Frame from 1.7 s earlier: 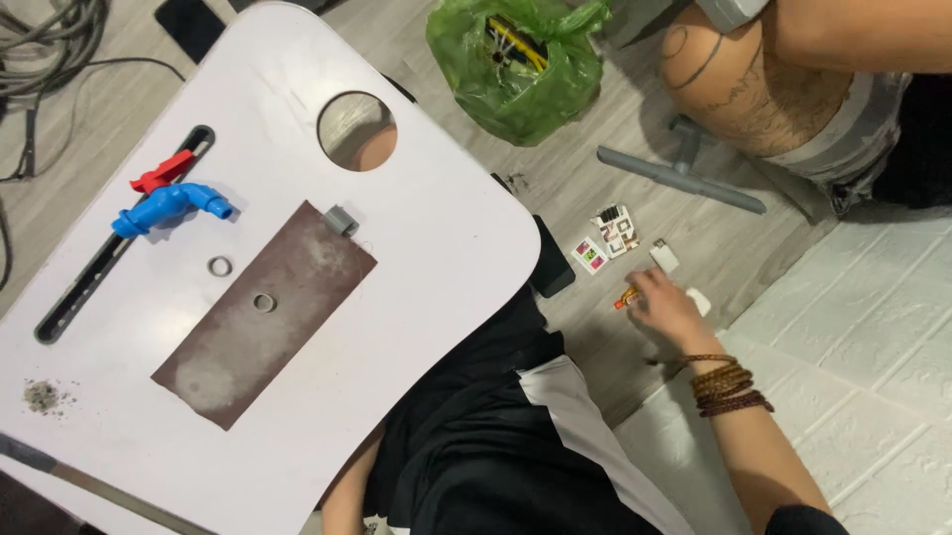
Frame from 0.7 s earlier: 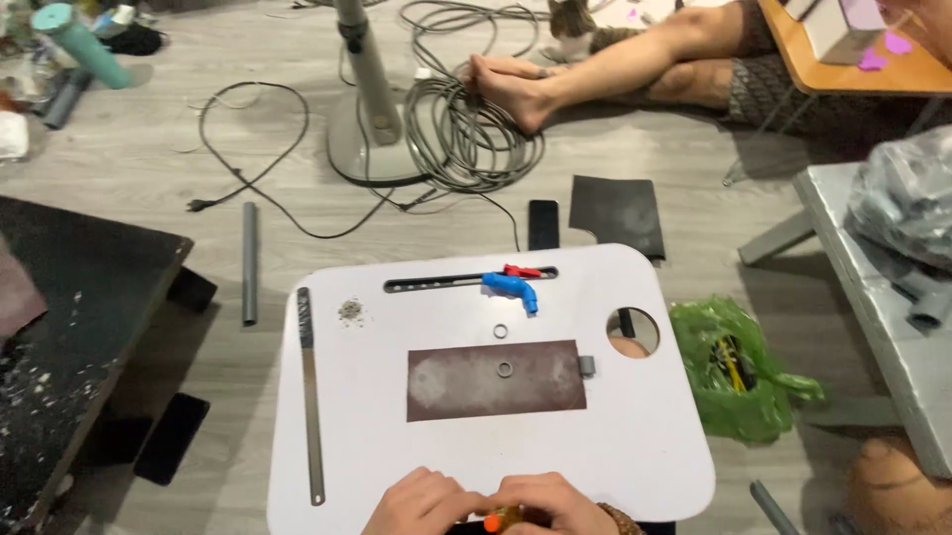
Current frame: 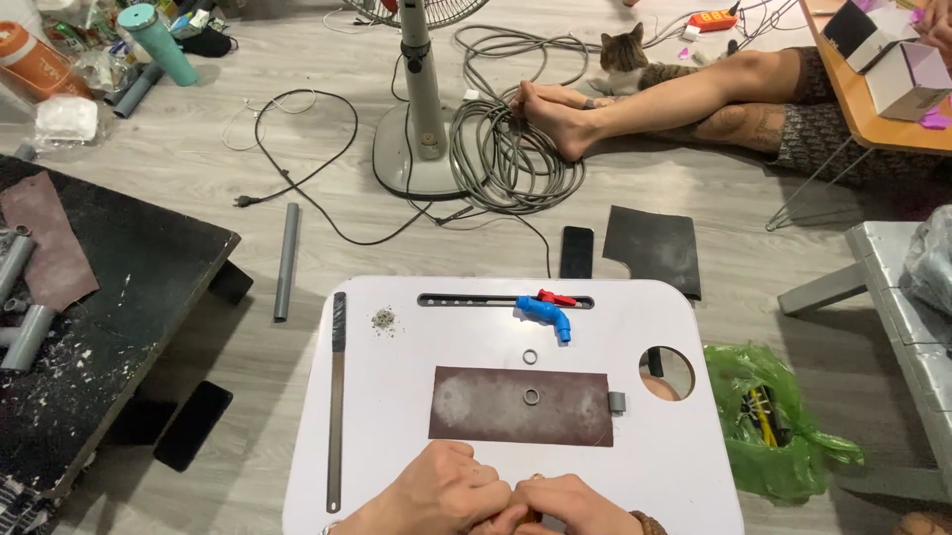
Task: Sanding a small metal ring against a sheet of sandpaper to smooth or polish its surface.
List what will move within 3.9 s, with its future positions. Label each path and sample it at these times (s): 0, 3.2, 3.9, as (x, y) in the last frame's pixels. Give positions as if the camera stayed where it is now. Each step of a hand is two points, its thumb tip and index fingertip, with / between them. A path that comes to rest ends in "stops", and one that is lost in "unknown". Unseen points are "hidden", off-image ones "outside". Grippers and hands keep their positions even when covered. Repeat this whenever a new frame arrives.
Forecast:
left hand: (522, 501)/(480, 517) (433, 370)/(414, 397) (436, 374)/(417, 401)
right hand: (514, 526)/(522, 530) (568, 509)/outside (605, 478)/(597, 516)

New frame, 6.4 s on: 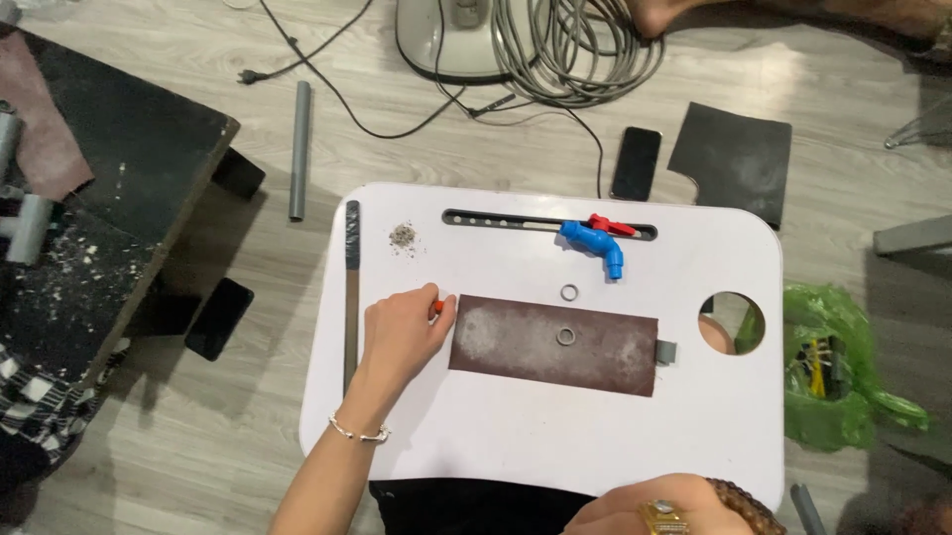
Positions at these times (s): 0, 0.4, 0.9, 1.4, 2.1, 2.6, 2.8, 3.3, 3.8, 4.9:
small amber bottle: hidden hidden (573, 451) (565, 470) (584, 507) outside outside outside outside outside
orange bottle cap: (437, 306) (437, 308) (542, 456) (547, 475) (554, 499) outside outside outside outside (682, 533)
small gray ring: (568, 293) (568, 293) (568, 293) (568, 293) (568, 293) (568, 293) (568, 293) (568, 293) (568, 297) (527, 308)
small gray ring: (565, 336) (565, 336) (565, 336) (565, 336) (565, 336) (565, 336) (565, 336) (565, 336) (565, 336) (546, 308)
left hand: (449, 298)/(427, 323) (448, 300)/(427, 326) (555, 471)/(531, 458) (559, 463)/(521, 473) (565, 512)/(545, 494) outside/(578, 532) outside (554, 304)/(559, 278) (553, 311)/(554, 298) (534, 329)/(540, 309)
right hand: (607, 525)/(584, 530) (501, 507)/(488, 532) (571, 471)/(562, 435) (568, 473)/(564, 449) outside/(572, 515) outside outside outside outside (557, 333)/(551, 308)

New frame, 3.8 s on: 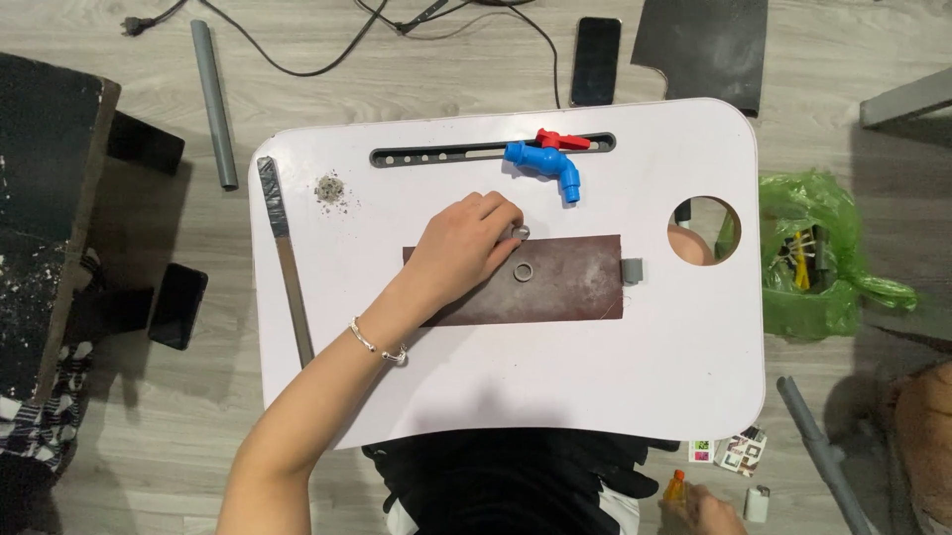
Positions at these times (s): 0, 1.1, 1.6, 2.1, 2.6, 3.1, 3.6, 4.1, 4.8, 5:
small amber bottle: (674, 492) (662, 467) stops
orange bottle cap: (678, 476) (664, 453) stops
small gray ring: (521, 232) (478, 246) (487, 251) (480, 247) (480, 250) (480, 249) (481, 248) (479, 267) stops
small gray ring: (524, 272) (502, 245) (499, 249) (491, 240) (488, 239) (492, 241) (494, 241) (499, 257) (493, 241) (498, 243)
left hand: (515, 238)/(515, 223) (495, 260)/(500, 238) (497, 265)/(502, 248) (489, 262)/(491, 246) (489, 263)/(492, 248) (485, 262)/(489, 244) (482, 259)/(488, 244) (485, 262)/(484, 257) (495, 281)/(490, 240) (496, 282)/(489, 239)
right hand: (673, 508)/(692, 497) (523, 261)/(513, 234) (521, 262)/(508, 231) (521, 257)/(511, 250) (520, 258)/(510, 249) (524, 259)/(515, 250) (524, 258)/(517, 249) (528, 264)/(528, 259) (518, 263)/(514, 237) (519, 260)/(515, 240)

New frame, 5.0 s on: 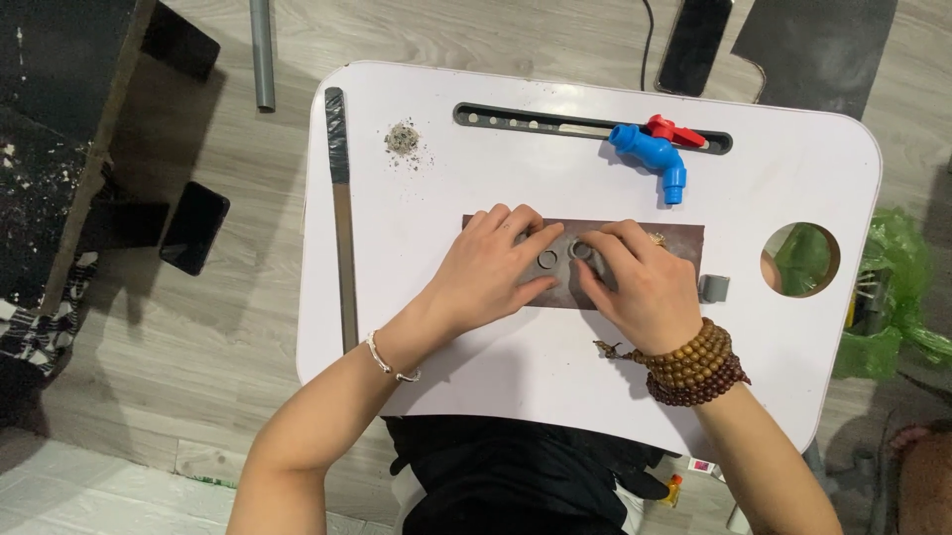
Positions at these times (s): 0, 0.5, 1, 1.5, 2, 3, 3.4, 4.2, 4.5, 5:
small gray ring: (582, 250) (586, 255) (582, 262) (586, 256) (585, 263) (579, 258) (577, 265) (571, 265) (574, 263) (579, 258)
right hand: (583, 260)/(584, 238) (589, 260)/(590, 243) (590, 267)/(583, 251) (593, 258)/(590, 245) (594, 266)/(592, 255) (589, 260)/(588, 249) (589, 266)/(583, 255) (584, 265)/(579, 255) (587, 264)/(581, 257) (592, 259)/(585, 249)

